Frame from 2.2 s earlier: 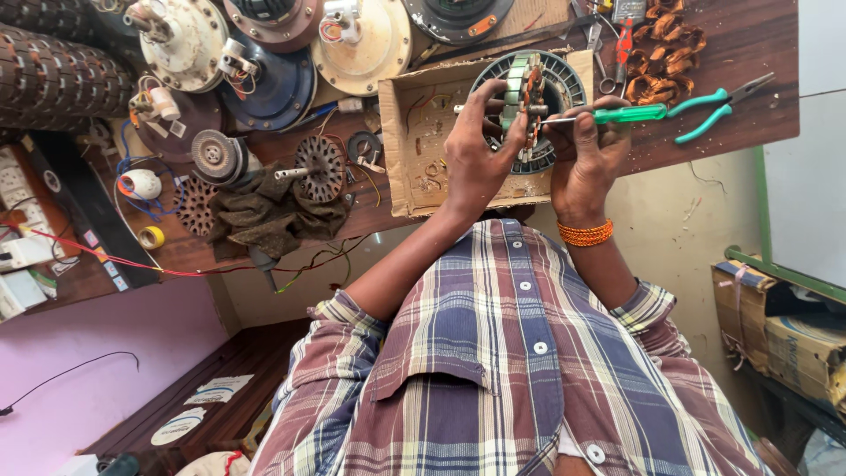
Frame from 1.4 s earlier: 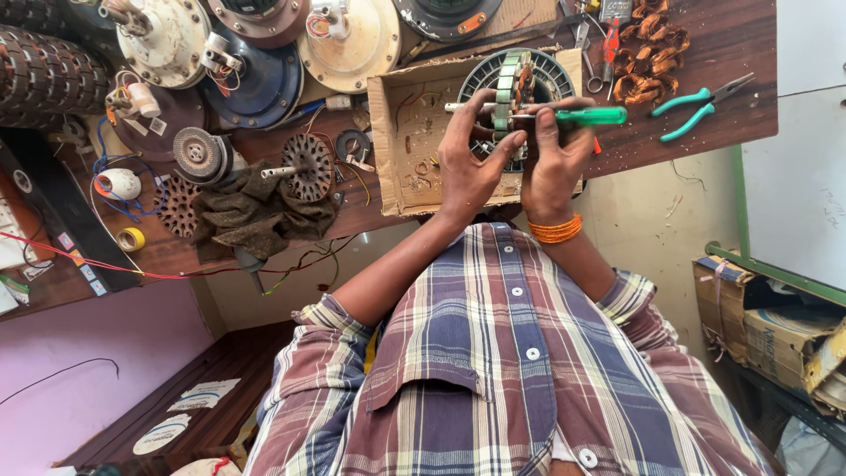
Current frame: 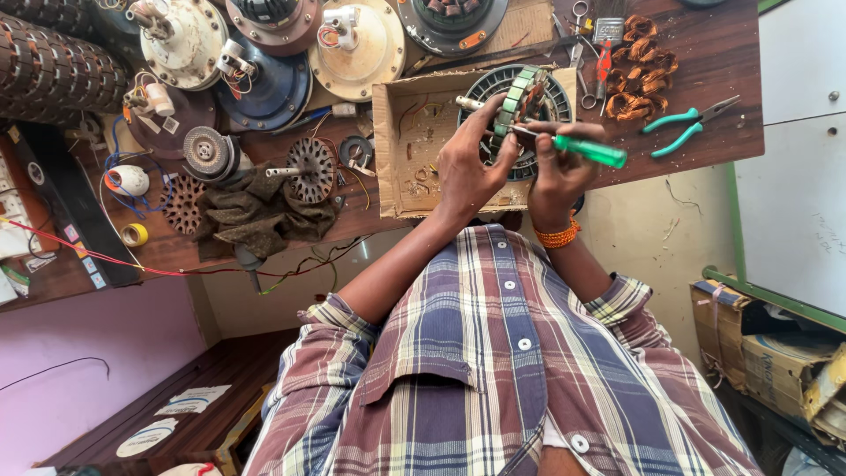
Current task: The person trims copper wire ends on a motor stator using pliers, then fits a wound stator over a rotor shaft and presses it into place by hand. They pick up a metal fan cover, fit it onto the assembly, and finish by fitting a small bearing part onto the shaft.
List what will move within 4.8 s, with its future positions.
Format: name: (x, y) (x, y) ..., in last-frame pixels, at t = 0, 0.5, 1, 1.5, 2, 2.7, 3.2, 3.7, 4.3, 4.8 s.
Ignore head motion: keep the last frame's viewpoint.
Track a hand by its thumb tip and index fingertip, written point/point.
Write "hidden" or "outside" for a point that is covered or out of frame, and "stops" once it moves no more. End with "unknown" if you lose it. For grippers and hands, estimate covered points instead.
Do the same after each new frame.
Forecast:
green-handled screwdriver: (568, 143) (575, 169) (591, 178) (555, 196) (548, 175) (538, 145) (544, 139) (543, 139) (545, 153) (536, 136)
left hand: (513, 141)/(500, 93) (513, 160)/(496, 105) (524, 200)/(527, 164) (507, 184)/(507, 154) (518, 173)/(476, 111) (508, 127)/(500, 84) (514, 125)/(505, 82) (519, 126)/(506, 78) (507, 125)/(503, 76) (506, 133)/(509, 77)
right hand: (546, 131)/(566, 126) (550, 156)/(570, 153) (569, 181)/(584, 168) (572, 208)/(566, 196) (542, 199)/(531, 175) (521, 152)/(534, 121) (535, 141)/(531, 119) (530, 137)/(525, 107) (531, 152)/(526, 118) (525, 136)/(522, 110)

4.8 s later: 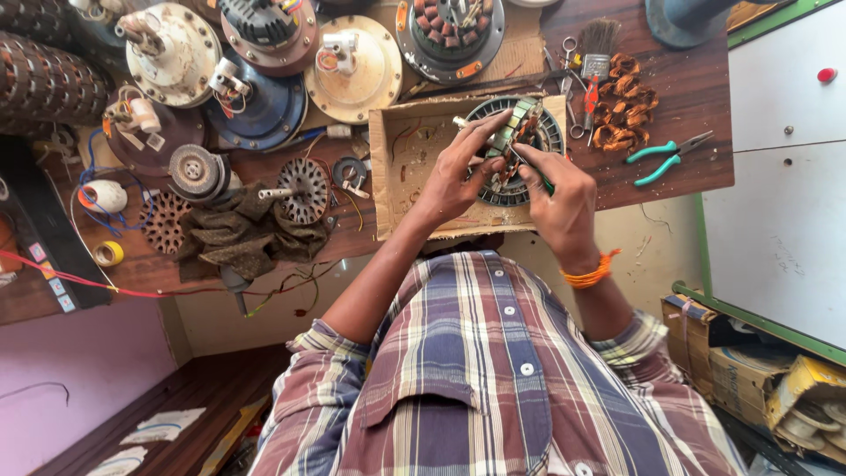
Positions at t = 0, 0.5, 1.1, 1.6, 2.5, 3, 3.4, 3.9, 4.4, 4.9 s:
green-handled screwdriver: (531, 169) (540, 145) (590, 203) (566, 210) hidden hidden hidden (597, 151) (573, 128) (576, 139)
left hand: (501, 165)/(506, 112) (505, 153)/(508, 102) (503, 133)/(501, 95) (457, 121)/(470, 104) (505, 111)/(509, 96) (509, 114)/(523, 88) (509, 118)/(515, 104) (513, 117)/(517, 107) (506, 121)/(510, 108) (499, 123)/(501, 110)
right hand: (520, 169)/(518, 144) (531, 148)/(522, 127) (588, 203)/(583, 183) (586, 200)/(574, 172) unknown

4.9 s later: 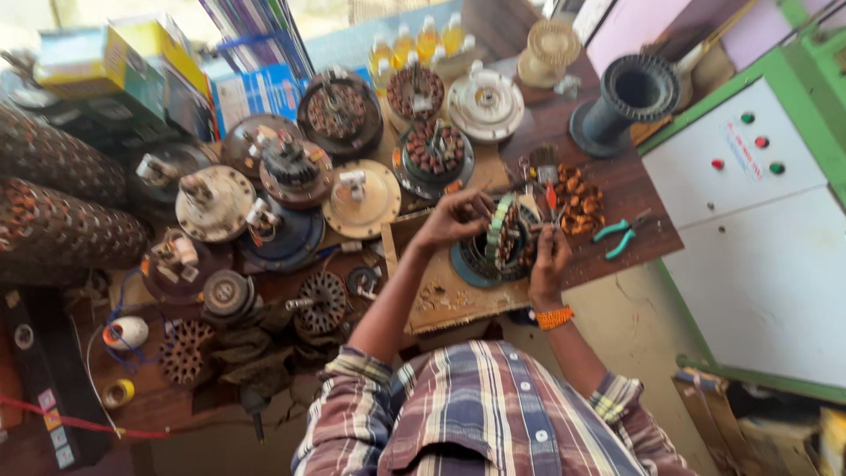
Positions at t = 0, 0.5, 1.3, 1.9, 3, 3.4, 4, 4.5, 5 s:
green-handled screwdriver: (547, 229) (544, 236) (536, 267) (525, 261) (515, 282) (521, 289) (527, 275) (526, 244) (555, 270)
left hand: (484, 225)/(483, 216) (433, 263)/(426, 259) (501, 263)/(485, 222) (490, 263)/(478, 224) (492, 266)/(480, 228) (493, 269)/(484, 234) (489, 271)/(481, 234) (491, 268)/(486, 228) (495, 244)/(484, 224)
right hand: (548, 228)/(533, 233) (545, 236)/(531, 242) (539, 266)/(527, 255) (517, 266)/(513, 244) (505, 277)/(496, 249) (507, 287)/(505, 264) (513, 275)/(503, 254) (515, 252)/(505, 232) (553, 281)/(549, 260)

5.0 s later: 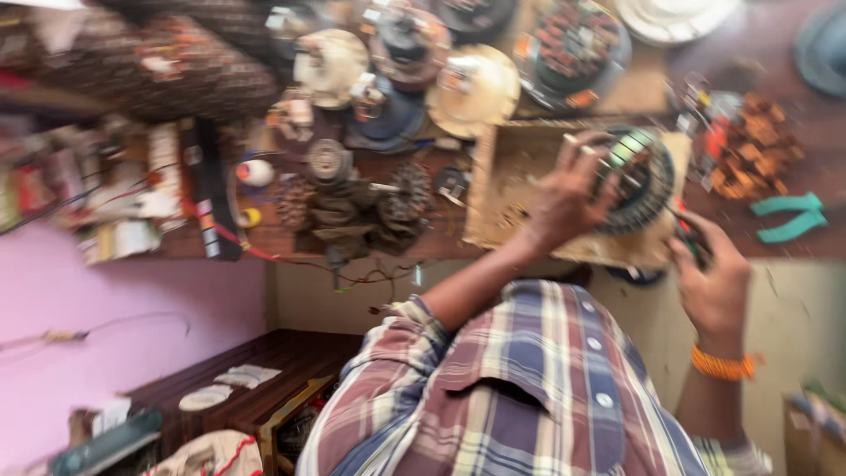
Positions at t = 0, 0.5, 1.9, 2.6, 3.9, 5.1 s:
green-handled screwdriver: (685, 230) (657, 236) (628, 201) (650, 204) (631, 265) (697, 246)
left hand: (615, 176)/(610, 148) (563, 159)/(575, 149) (587, 166)/(599, 152) (606, 160)/(619, 152) (578, 196)/(589, 176) (609, 210)/(592, 151)
right hand: (676, 242)/(683, 215) (642, 230)/(642, 217) (615, 192)/(618, 175) (639, 199)/(633, 169) (635, 241)/(617, 231) (701, 243)/(696, 230)

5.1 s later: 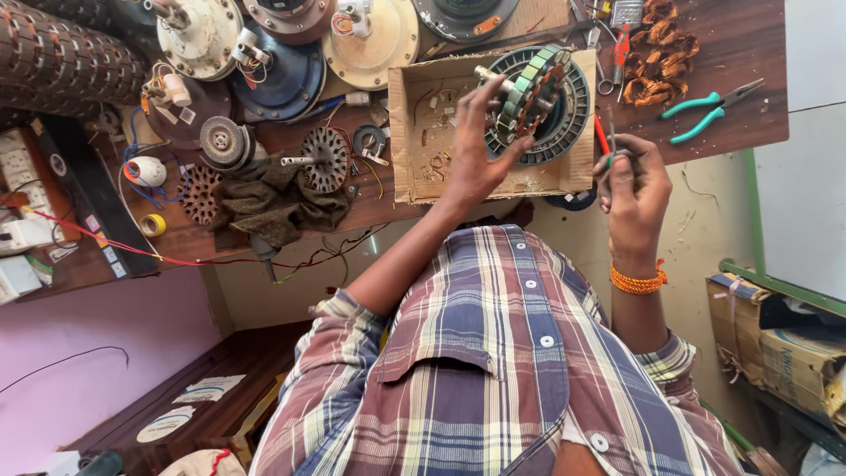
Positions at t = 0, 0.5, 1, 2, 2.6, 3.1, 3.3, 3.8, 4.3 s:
green-handled screwdriver: (612, 159) (573, 152) (567, 140) (562, 126) (576, 134) (558, 143) (560, 144) (634, 169) (598, 187)
green motor stator with shaft and copper windings: (527, 95) (527, 99) (530, 97) (535, 93) (535, 94) (538, 110) (537, 117) (546, 121) (539, 120)
left hand: (527, 138)/(499, 79) (533, 118)/(516, 65) (543, 106)/(520, 74) (536, 104)/(523, 72) (529, 103)/(525, 69) (516, 104)/(525, 86) (518, 101)/(525, 98) (460, 134)/(450, 116) (532, 159)/(518, 101)
right hand: (615, 154)/(609, 143) (579, 140)/(565, 134) (550, 129)/(545, 100) (559, 123)/(549, 98) (566, 132)/(563, 105) (547, 141)/(543, 110) (551, 150)/(551, 117) (622, 168)/(623, 154) (580, 175)/(596, 172)

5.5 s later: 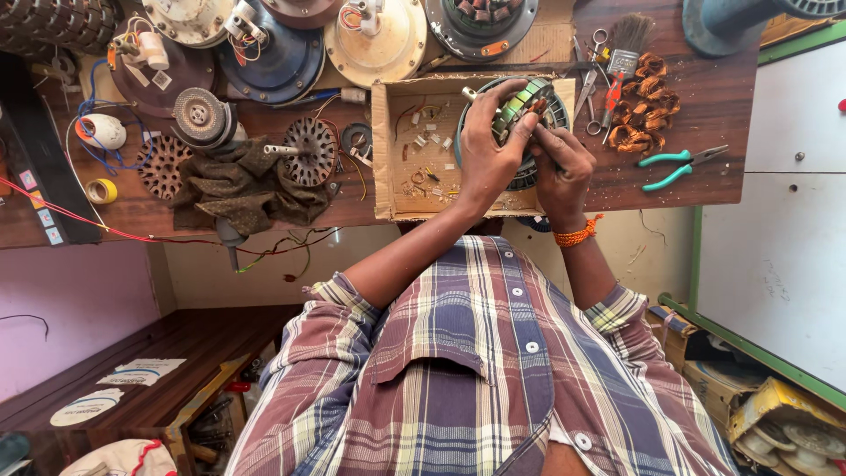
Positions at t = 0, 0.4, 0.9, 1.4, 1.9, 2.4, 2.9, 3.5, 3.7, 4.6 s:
green-handled screwdriver: (553, 156) (552, 157) (545, 160) (550, 134) (596, 152) (547, 143) (531, 150) (529, 151) (538, 182) (576, 213)
left hand: (529, 115)/(520, 84) (531, 121)/(524, 87) (527, 119)/(523, 87) (524, 114)/(519, 74) (521, 110)/(517, 83) (520, 114)/(516, 77) (519, 120)/(522, 76) (513, 109)/(525, 77) (509, 101)/(522, 72) (510, 108)/(515, 62)
right hand: (533, 139)/(534, 120) (538, 147)/(537, 126) (538, 149)/(536, 125) (536, 127)/(532, 109) (585, 151)/(581, 127) (539, 147)/(544, 122) (524, 144)/(526, 116) (523, 148)/(526, 112) (536, 183)/(526, 153) (577, 208)/(568, 188)

